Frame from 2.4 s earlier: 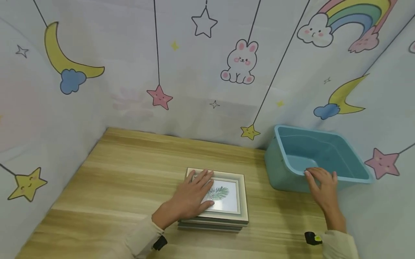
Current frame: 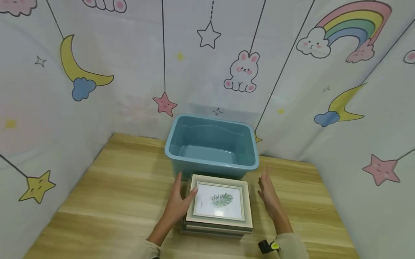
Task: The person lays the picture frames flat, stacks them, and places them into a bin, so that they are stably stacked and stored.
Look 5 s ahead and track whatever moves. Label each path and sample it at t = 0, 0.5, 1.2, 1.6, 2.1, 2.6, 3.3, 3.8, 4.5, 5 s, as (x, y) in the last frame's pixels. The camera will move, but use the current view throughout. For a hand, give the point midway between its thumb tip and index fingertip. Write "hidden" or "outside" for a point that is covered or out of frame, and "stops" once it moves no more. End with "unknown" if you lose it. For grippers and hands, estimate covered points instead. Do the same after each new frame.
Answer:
stack of picture frames: (219, 204) (218, 203) (218, 204) (218, 203) (218, 203) (217, 203) (216, 204) (217, 205) (220, 209) (228, 192)
left hand: (186, 178) (189, 180) (189, 182) (189, 186) (189, 188) (187, 184) (185, 180) (188, 182) (189, 186) (190, 165)
right hand: (259, 170) (243, 186) (240, 189) (241, 193) (240, 191) (242, 187) (240, 190) (242, 192) (244, 192) (259, 173)

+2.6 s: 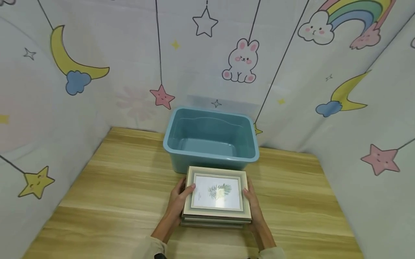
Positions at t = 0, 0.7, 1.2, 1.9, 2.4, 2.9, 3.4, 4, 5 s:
stack of picture frames: (217, 196) (215, 198) (216, 199) (218, 203) (226, 187) (233, 134) (233, 90) (221, 110) (213, 133)
left hand: (187, 178) (184, 174) (187, 176) (188, 181) (187, 160) (190, 105) (193, 62) (192, 89) (189, 116)
right hand: (242, 180) (240, 184) (242, 185) (244, 185) (258, 167) (272, 115) (267, 71) (242, 93) (231, 119)

